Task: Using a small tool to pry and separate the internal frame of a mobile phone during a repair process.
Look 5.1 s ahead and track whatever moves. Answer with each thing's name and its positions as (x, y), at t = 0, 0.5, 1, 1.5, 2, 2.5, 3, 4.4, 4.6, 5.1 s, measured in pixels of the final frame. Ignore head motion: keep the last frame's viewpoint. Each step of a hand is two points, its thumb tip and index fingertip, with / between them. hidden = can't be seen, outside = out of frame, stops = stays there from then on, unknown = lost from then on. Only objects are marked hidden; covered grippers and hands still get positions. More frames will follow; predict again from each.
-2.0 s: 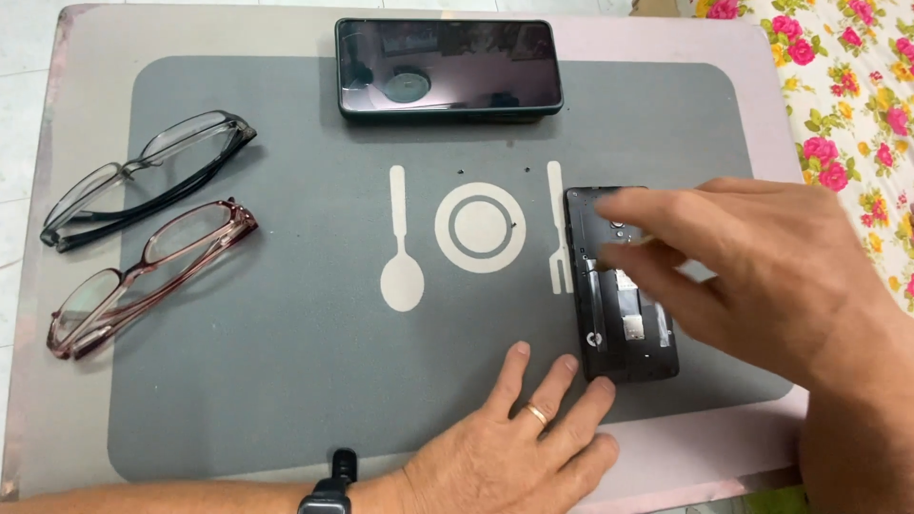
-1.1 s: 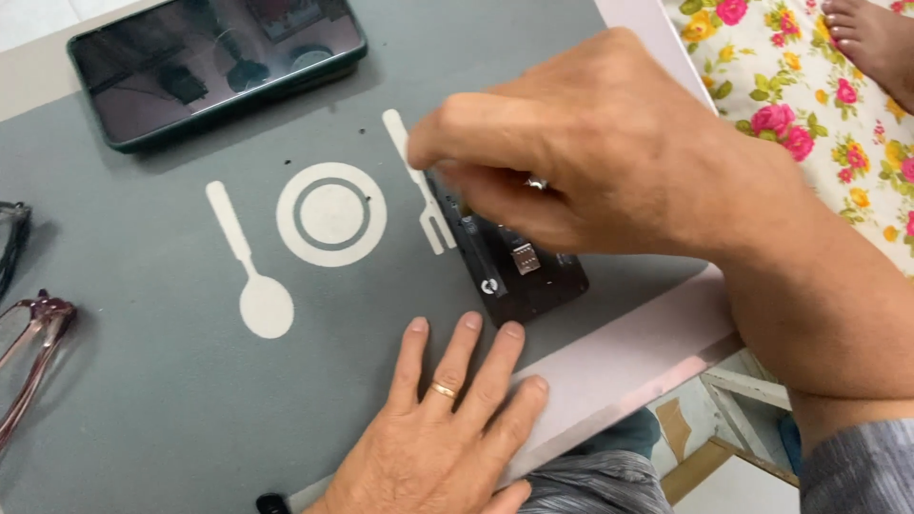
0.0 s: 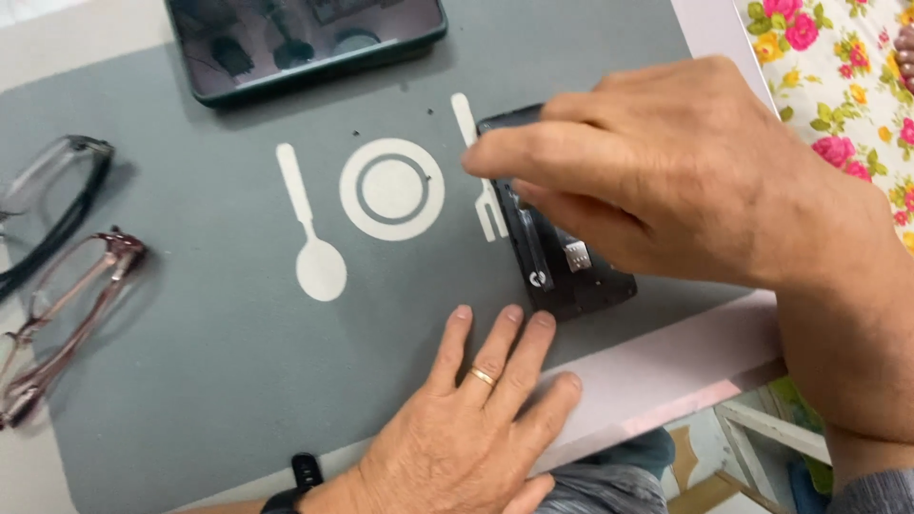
gold precision screwdriver: hidden (543, 182) (526, 196) (523, 197) (525, 194) (535, 187) (517, 193) hidden hidden hidden
left hand: (542, 477)/(567, 377) (553, 469)/(562, 377) (550, 406)/(547, 383) (548, 420)/(548, 382) (549, 473)/(560, 376) (546, 476)/(561, 378) (546, 477)/(560, 377) (542, 475)/(564, 374) stops
right hand: (537, 162)/(483, 156) (547, 160)/(512, 161) (545, 152)/(501, 147) (545, 176)/(498, 154) (536, 179)/(499, 164) (528, 186)/(497, 161) (525, 184)/(492, 166) (509, 171)/(512, 179) (507, 169)/(511, 174) (531, 159)/(495, 184)

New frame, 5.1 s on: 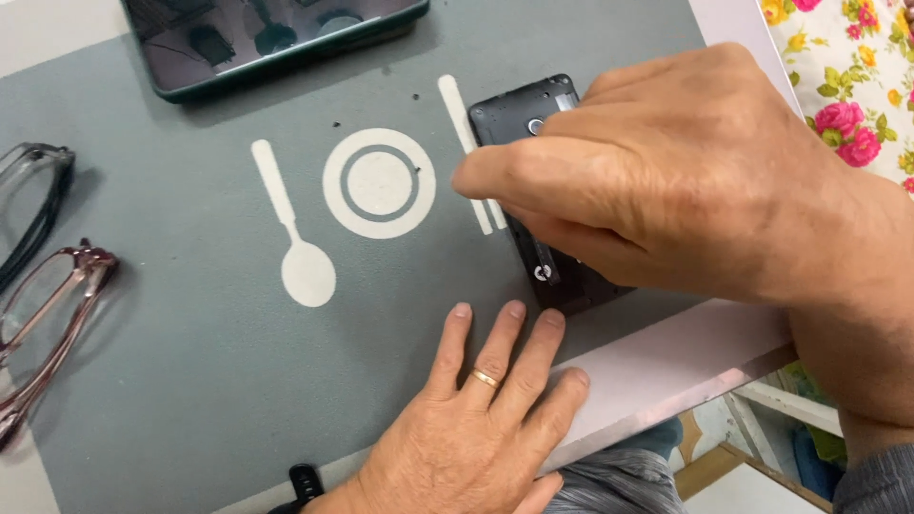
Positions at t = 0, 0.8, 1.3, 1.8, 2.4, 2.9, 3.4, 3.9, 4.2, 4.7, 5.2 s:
gold precision screwdriver: hidden outside (503, 81) (496, 83) (707, 249) (733, 285) (746, 287) (732, 288) (730, 292) (729, 311) (730, 307)
tiny black screw: (417, 170) (417, 170) (417, 170) (412, 174) (583, 276) (603, 286) (615, 286) (601, 284) stops
right hand: (524, 151)/(485, 181) (560, 11)/(590, 6) (477, 85)/outside (473, 87)/outside (699, 230)/(769, 151) (729, 273)/(801, 213) (747, 276)/(816, 219) (736, 275)/(801, 224) (730, 277)/(801, 231) (725, 294)/(810, 263) (727, 290)/(805, 259)

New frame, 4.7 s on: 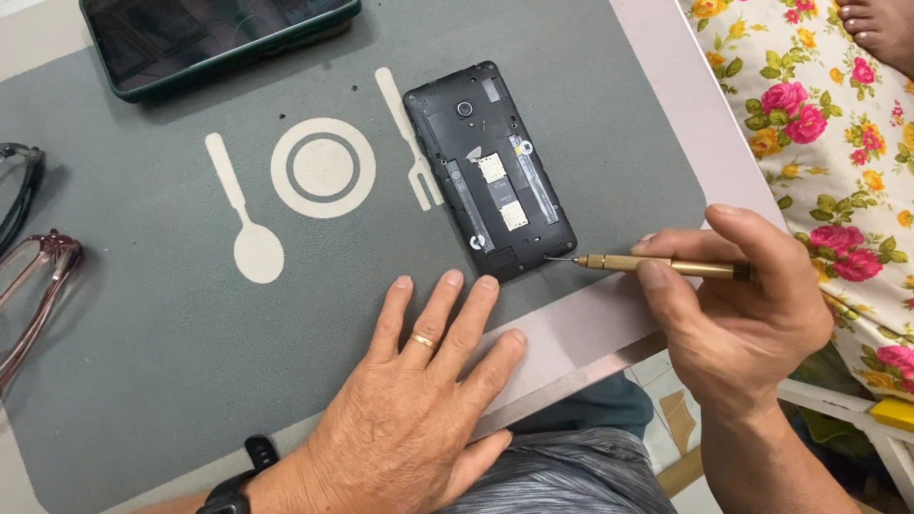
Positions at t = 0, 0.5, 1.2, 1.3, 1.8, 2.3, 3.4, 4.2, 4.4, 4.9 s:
gold precision screwdriver: (654, 266) (655, 262) (583, 257) hidden hidden hidden (556, 263) stops
right hand: (652, 252)/(716, 212) (654, 248)/(712, 209) (557, 247)/(550, 215) (568, 249)/(542, 219) (568, 260)/(527, 220) (552, 248)/(548, 226) (564, 257)/(540, 209) (578, 247)/(522, 223) (568, 252)/(521, 223) (568, 248)/(544, 223)

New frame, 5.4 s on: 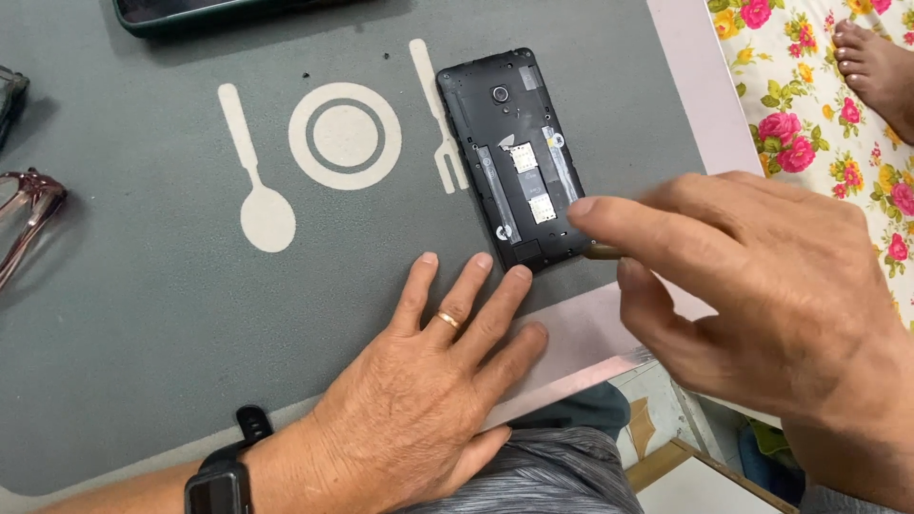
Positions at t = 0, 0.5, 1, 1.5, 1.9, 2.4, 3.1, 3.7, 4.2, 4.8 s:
gold precision screwdriver: (606, 251) (612, 250) (618, 249) (625, 247) (647, 243) hidden hidden (594, 254) (606, 255) hidden
right hand: (633, 228)/(596, 208) (621, 259)/(578, 239) (608, 242)/(580, 226) (601, 244)/(590, 216) (604, 239)/(599, 214) (617, 252)/(568, 233) (618, 257)/(572, 239) (632, 229)/(607, 226) (626, 225)/(607, 204) (624, 251)/(579, 222)

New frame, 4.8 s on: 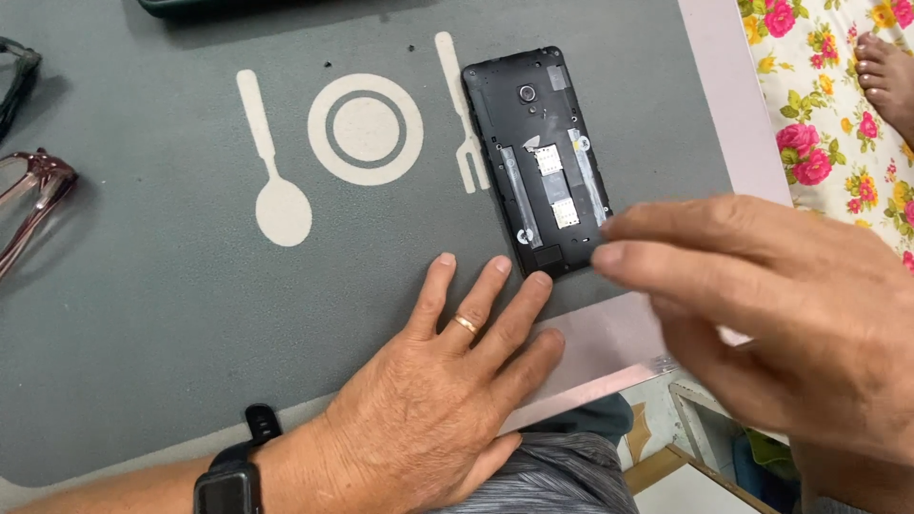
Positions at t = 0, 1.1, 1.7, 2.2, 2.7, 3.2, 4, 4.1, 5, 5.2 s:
gold precision screwdriver: hidden hidden (658, 261) (659, 259) (660, 257) (662, 256) (625, 260) hidden hidden hidden
right hand: (654, 263)/(611, 230) (639, 262)/(609, 225) (634, 264)/(627, 209) (630, 260)/(621, 213) (627, 243)/(633, 209) (638, 258)/(617, 214) (630, 258)/(615, 212) (647, 267)/(610, 231) (641, 269)/(617, 227) (640, 265)/(620, 225)

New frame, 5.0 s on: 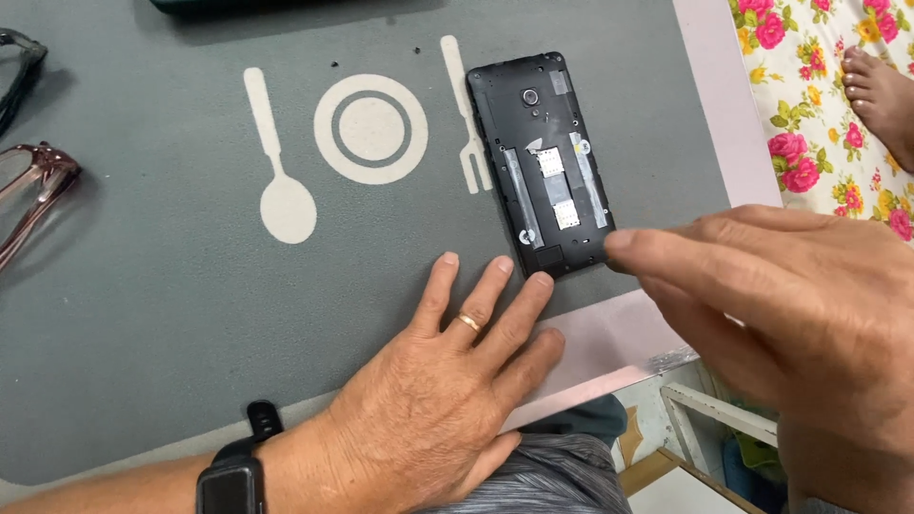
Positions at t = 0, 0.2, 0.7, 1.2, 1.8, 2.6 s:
gold precision screwdriver: hidden hidden (633, 265) (679, 263) (675, 262) (669, 261)
right hand: (643, 268)/(621, 227) (642, 265)/(624, 225) (628, 261)/(620, 216) (630, 236)/(635, 213) (636, 295)/(597, 246) (655, 259)/(649, 182)

